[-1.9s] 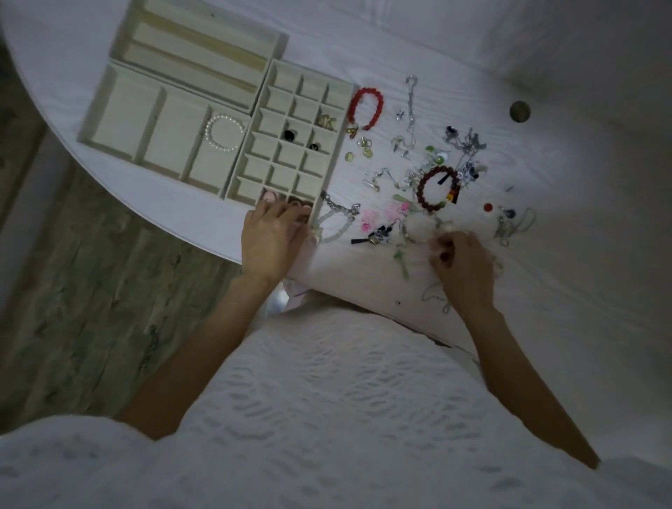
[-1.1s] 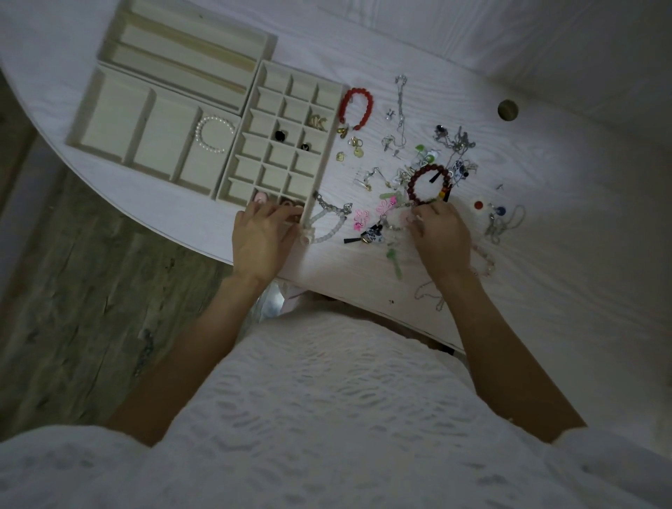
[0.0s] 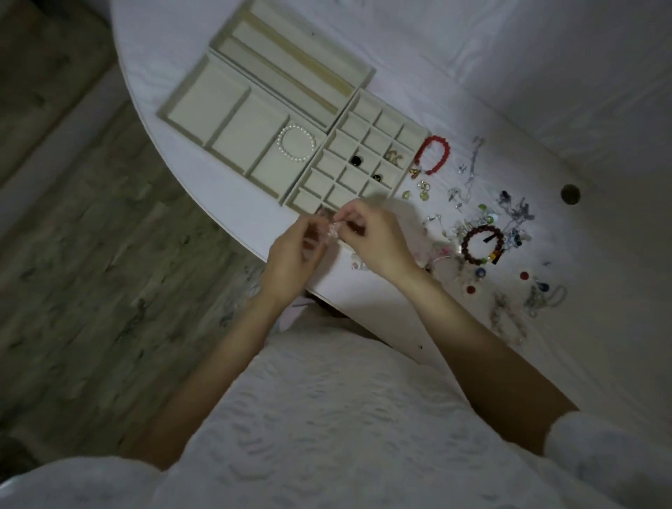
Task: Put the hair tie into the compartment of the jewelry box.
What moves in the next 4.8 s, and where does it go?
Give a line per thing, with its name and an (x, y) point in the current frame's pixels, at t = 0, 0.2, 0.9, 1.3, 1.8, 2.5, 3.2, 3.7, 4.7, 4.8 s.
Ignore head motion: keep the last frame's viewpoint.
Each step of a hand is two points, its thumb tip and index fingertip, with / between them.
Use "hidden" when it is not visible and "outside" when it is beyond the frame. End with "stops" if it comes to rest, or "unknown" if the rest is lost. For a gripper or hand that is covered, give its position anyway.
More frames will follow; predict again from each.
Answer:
pink ring-shaped hair tie: (334, 229) (324, 216) (325, 220) (330, 217) (326, 216) stops
left hand: (329, 238)/(329, 225) (322, 215)/(319, 212) (311, 217)/(313, 212) (319, 212)/(308, 217) (315, 210)/(303, 208) (307, 225)/(317, 214) stops
right hand: (336, 225)/(337, 221) (332, 209)/(332, 204) (338, 222)/(336, 215) (337, 216)/(337, 206) (334, 219)/(335, 211) (334, 208)/(339, 209) (342, 216)/(334, 216) (332, 221)/(342, 216) (337, 211)/(344, 204) (339, 211)/(345, 205)

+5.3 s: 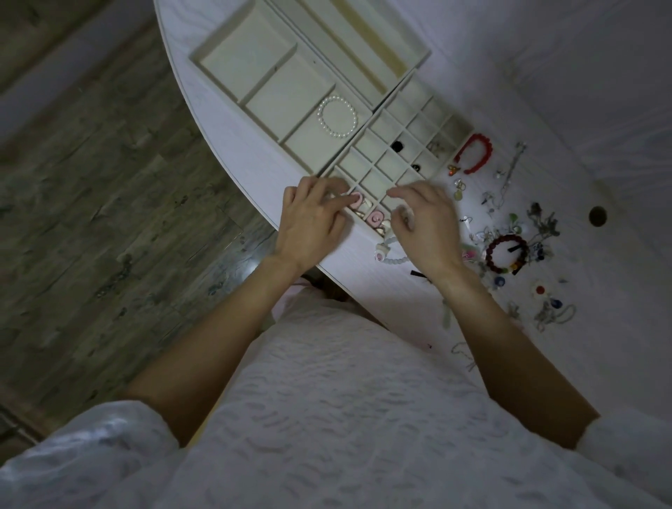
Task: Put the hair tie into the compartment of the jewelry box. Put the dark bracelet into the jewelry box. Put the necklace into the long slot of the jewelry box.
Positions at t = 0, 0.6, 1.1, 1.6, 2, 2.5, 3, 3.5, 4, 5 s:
dark beaded bracelet: (506, 254) (506, 254) (521, 248) (523, 238) (346, 163) (291, 80) (296, 84) (299, 82) stops
left hand: (341, 209)/(352, 197) (446, 236)/(457, 224) (496, 265)/(510, 243) (517, 221)/(521, 211) (330, 164)/(336, 145) (275, 91)/(267, 50) (283, 109)/(283, 108) (291, 116)/(291, 83) (337, 127)/(342, 112) (413, 200)/(430, 175)
right hand: (397, 208)/(390, 192) (496, 272)/(487, 262) (537, 259)/(527, 260) (542, 234)/(549, 227) (363, 162)/(370, 145) (315, 79)/(313, 58) (303, 103)/(306, 90) (305, 104)/(305, 86) (387, 140)/(378, 126) (514, 187)/(507, 195)

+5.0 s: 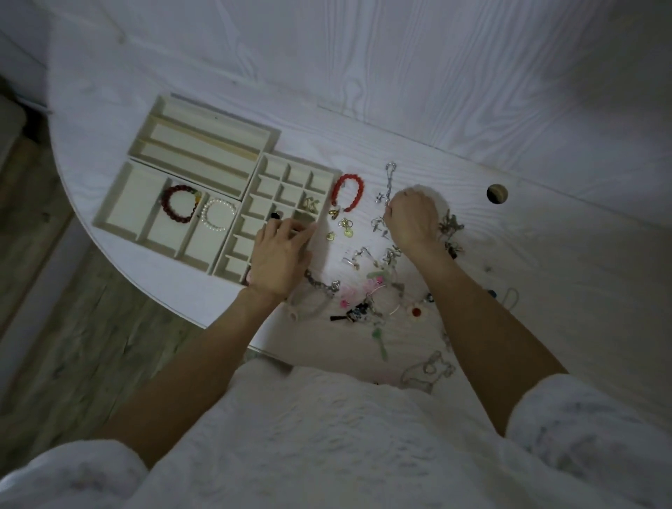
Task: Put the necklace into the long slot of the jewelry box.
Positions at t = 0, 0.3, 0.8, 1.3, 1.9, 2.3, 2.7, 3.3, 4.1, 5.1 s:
silver chain necklace: (388, 193) (390, 197) (410, 197) (392, 217) (279, 202) (201, 161) (198, 177) stops
left hand: (305, 255)/(310, 228) (305, 245)/(311, 226) (388, 207)/(412, 188) (356, 224)/(343, 223) (216, 217)/(212, 197) (147, 152)/(150, 144) (145, 159)/(150, 153) (142, 167)/(137, 165) (139, 165)/(138, 164) (135, 146)/(136, 152)
right hand: (397, 204)/(396, 212) (403, 200)/(403, 210) (417, 195)/(416, 193) (430, 225)/(429, 221) (340, 195)/(335, 189) (250, 163)/(249, 165) (242, 193)/(242, 189) (245, 204)/(238, 196) (230, 194)/(228, 192) (237, 195)/(229, 193)

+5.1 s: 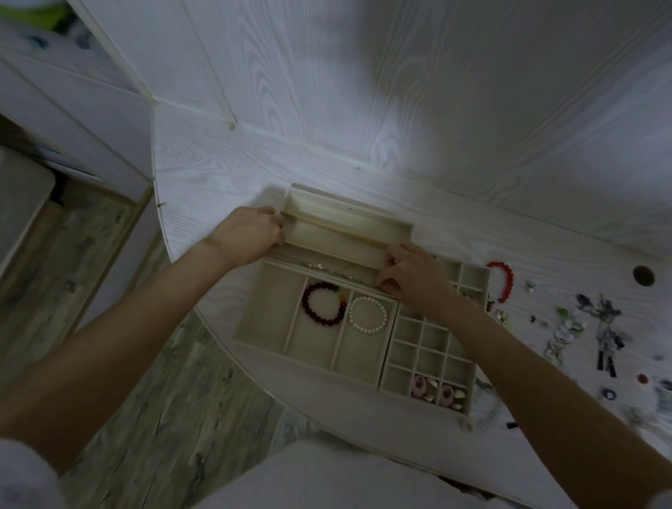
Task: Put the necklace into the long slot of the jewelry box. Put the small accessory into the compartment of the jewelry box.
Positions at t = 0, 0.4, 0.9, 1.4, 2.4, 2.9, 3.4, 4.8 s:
pale green tassel earring: (564, 446) (564, 446) (564, 446) (564, 446) (582, 432) (568, 424) (468, 376) hidden
left hand: (271, 243)/(271, 249) (381, 296)/(381, 293) (525, 411)/(525, 386) (518, 421)/(513, 403) (578, 453)/(571, 409) (563, 435)/(559, 427) (452, 374)/(449, 371) (456, 358)/(452, 351)
right hand: (385, 291)/(382, 291) (457, 324)/(449, 321) (574, 438)/(573, 389) (605, 425)/(595, 399) (592, 446)/(591, 429) (581, 431)/(574, 427) (488, 371)/(480, 365) (468, 335)/(470, 324)

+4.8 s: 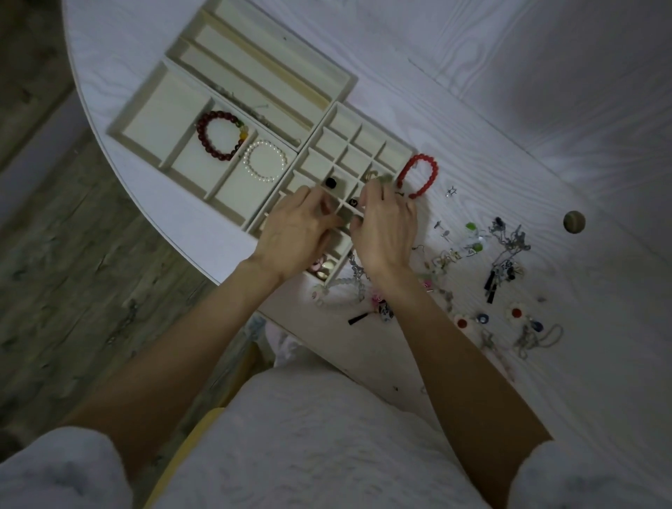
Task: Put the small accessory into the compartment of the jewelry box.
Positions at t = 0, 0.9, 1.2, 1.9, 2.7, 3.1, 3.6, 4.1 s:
pale green tassel earring: hidden hidden (425, 276) (428, 276) (349, 224) stops
left hand: (330, 223)/(337, 225) (339, 233)/(341, 216) (351, 269)/(358, 245) (433, 281)/(438, 263) (354, 242)/(351, 240) (306, 232)/(315, 224) (339, 219)/(332, 203) (339, 208)/(345, 195)
right hand: (363, 218)/(366, 203) (382, 225)/(386, 217) (445, 280)/(443, 276) (438, 276)/(441, 277) (349, 217)/(352, 208) (382, 209)/(378, 204) (343, 216)/(357, 213) (350, 225)/(352, 225)

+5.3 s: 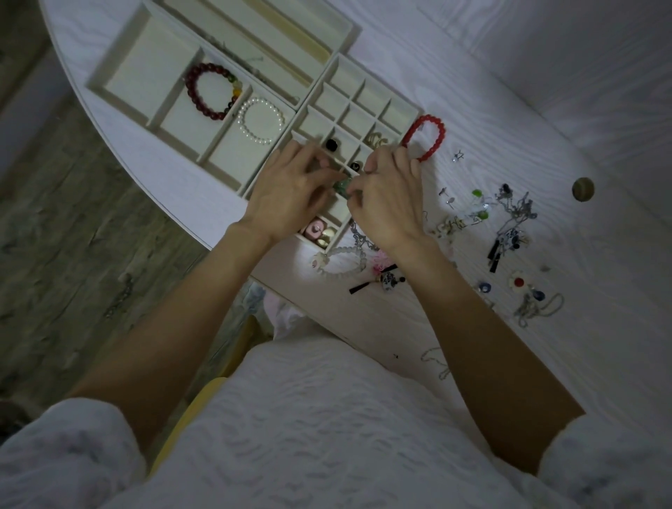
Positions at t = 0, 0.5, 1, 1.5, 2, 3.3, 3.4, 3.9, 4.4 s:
small green and silver earring: (478, 194) (478, 194) (478, 194) (478, 194) (491, 234) (332, 161) (319, 164) stops
left hand: (330, 184)/(337, 175) (343, 198)/(344, 192) (349, 200)/(349, 193) (424, 219)/(426, 199) (418, 238)/(428, 230) (270, 197)/(261, 175) (255, 191)/(250, 170) (249, 179)/(251, 172) (251, 178)/(252, 170)
right hand: (350, 187)/(347, 189) (372, 193)/(363, 189) (399, 192)/(383, 183) (483, 242)/(480, 218) (495, 250)/(493, 236) (339, 166)/(330, 155) (352, 155)/(337, 144) (327, 165)/(328, 167) (333, 161)/(328, 158)

